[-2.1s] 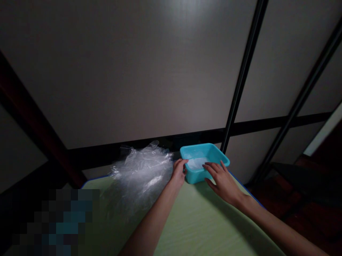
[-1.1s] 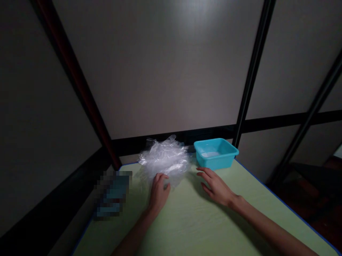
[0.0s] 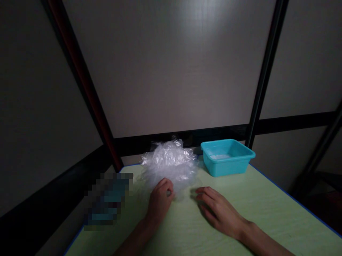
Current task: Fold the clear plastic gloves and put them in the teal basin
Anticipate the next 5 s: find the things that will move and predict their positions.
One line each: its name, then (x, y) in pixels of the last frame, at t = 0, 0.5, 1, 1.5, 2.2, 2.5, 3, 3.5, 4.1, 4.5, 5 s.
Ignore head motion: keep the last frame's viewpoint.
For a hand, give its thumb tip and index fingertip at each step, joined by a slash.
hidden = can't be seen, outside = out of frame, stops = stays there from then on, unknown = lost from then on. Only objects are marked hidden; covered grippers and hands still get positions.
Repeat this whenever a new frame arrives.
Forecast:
clear plastic glove: (171, 186) (173, 188) (196, 205) (219, 203) (228, 208) (210, 216) (212, 211) (214, 214) (215, 222) (218, 232) (226, 235)
left hand: (171, 193)/(174, 196) (173, 190)/(172, 178) (214, 239)/(219, 213) (187, 212)/(188, 192) (202, 213)/(203, 210) (199, 197)/(192, 209) (185, 188)/(180, 200) (200, 207)/(189, 186) (191, 194)/(185, 185) (198, 203)/(200, 197) (195, 212)/(193, 193)
right hand: (204, 208)/(194, 203) (200, 212)/(193, 203) (207, 211)/(198, 195) (216, 177)/(208, 186) (216, 177)/(209, 185) (221, 210)/(207, 181) (244, 231)/(212, 196) (225, 207)/(210, 183) (227, 222)/(207, 181) (236, 223)/(206, 181) (238, 219)/(212, 182)

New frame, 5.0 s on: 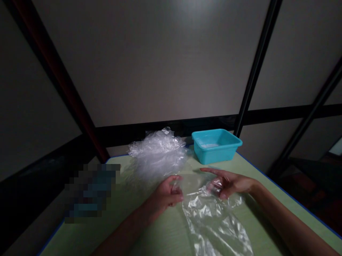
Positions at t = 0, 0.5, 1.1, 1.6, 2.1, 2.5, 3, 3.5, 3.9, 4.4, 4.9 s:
clear plastic glove: (211, 215) (197, 198) (196, 195) (200, 197) (201, 200) (201, 194) (204, 201) (204, 203) (201, 207) (196, 209) (198, 208)
left hand: (184, 198)/(182, 181) (169, 183)/(163, 168) outside/(218, 222) outside/(219, 233) outside (228, 229)/(230, 204) outside/(225, 234) outside/(225, 237) (207, 253)/(218, 244) outside/(217, 233) outside/(208, 244)
right hand: (223, 201)/(201, 170) (226, 194)/(209, 169) (224, 193)/(210, 171) (229, 187)/(218, 168) (228, 184)/(222, 171) (223, 198)/(228, 200) (224, 196)/(228, 197) (213, 179)/(215, 179) (210, 185)/(213, 185) (233, 250)/(222, 233) (227, 232)/(217, 237)

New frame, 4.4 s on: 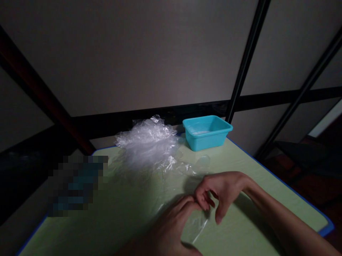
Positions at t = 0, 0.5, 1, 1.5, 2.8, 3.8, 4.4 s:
clear plastic glove: (186, 193) (188, 192) (185, 191) (189, 195) (202, 213) (199, 209) (198, 207)
left hand: outside/(206, 213) outside/(197, 223) (185, 237)/(193, 223) (186, 206)/(185, 209) outside (196, 237)/(212, 218) (193, 236)/(212, 218)
right hand: (219, 226)/(210, 212) (215, 211)/(206, 216) (211, 197)/(202, 200) (210, 217)/(196, 202) (200, 169)/(200, 169) (190, 168)/(189, 152) (194, 161)/(192, 160)

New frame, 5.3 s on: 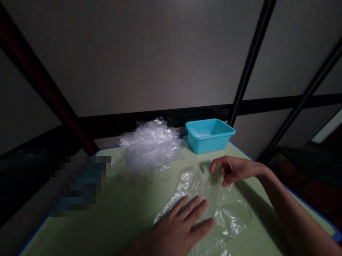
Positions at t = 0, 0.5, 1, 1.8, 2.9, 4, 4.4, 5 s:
clear plastic glove: (206, 213) (208, 216) (209, 219) (207, 224) (206, 214) (198, 213) (197, 209) (189, 193)
left hand: (196, 247)/(216, 222) (197, 240)/(207, 209) (192, 224)/(196, 196) (195, 226)/(201, 194) (191, 224)/(189, 184) (162, 223)/(171, 193) (163, 202)/(162, 195) (161, 168)/(161, 171)
right hand: (224, 188)/(212, 175) (197, 164)/(194, 165) (194, 168)/(193, 170) (190, 168)/(185, 167) (197, 160)/(192, 158) (196, 169)/(192, 159) (206, 177)/(209, 172) (211, 152)/(214, 154)

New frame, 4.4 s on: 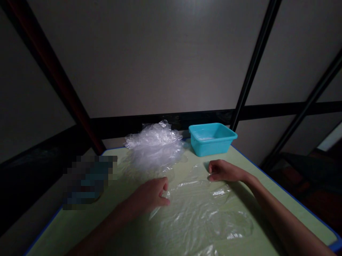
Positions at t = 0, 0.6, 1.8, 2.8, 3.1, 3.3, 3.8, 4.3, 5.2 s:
clear plastic glove: (199, 210) (191, 193) (205, 217) (209, 210) (209, 212) (208, 214) stops
left hand: (166, 201)/(166, 195) (166, 168)/(166, 171) (178, 249)/(183, 238) (194, 232)/(208, 209) (190, 209)/(199, 200) (178, 193)/(186, 183) (173, 188)/(175, 194) (161, 188)/(163, 194) (189, 211)/(192, 184)
right hand: (209, 179)/(211, 175) (214, 155)/(216, 157) (226, 189)/(216, 182) (202, 159)/(198, 157) (207, 158)/(199, 154) (205, 160)/(195, 163) (198, 167)/(196, 179) (197, 168)/(198, 182) (199, 177)/(202, 193)

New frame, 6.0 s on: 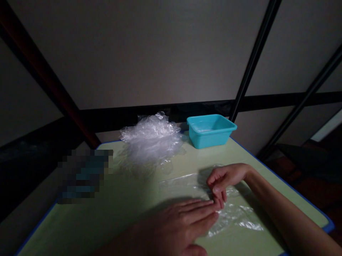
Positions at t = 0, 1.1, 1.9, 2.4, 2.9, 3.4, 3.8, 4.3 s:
left hand: (206, 253)/(221, 217) (192, 233)/(201, 204) (203, 250)/(213, 224) (202, 238)/(210, 220) (214, 250)/(227, 235) (180, 182)/(186, 179) (184, 179)/(191, 176) (202, 175)/(207, 179)
right hand: (214, 192)/(221, 201) (214, 174)/(202, 166) (210, 170)/(207, 173) (205, 175)/(194, 168) (191, 185)/(177, 178) (199, 157)/(197, 165) (202, 151)/(205, 161) (218, 174)/(226, 188)

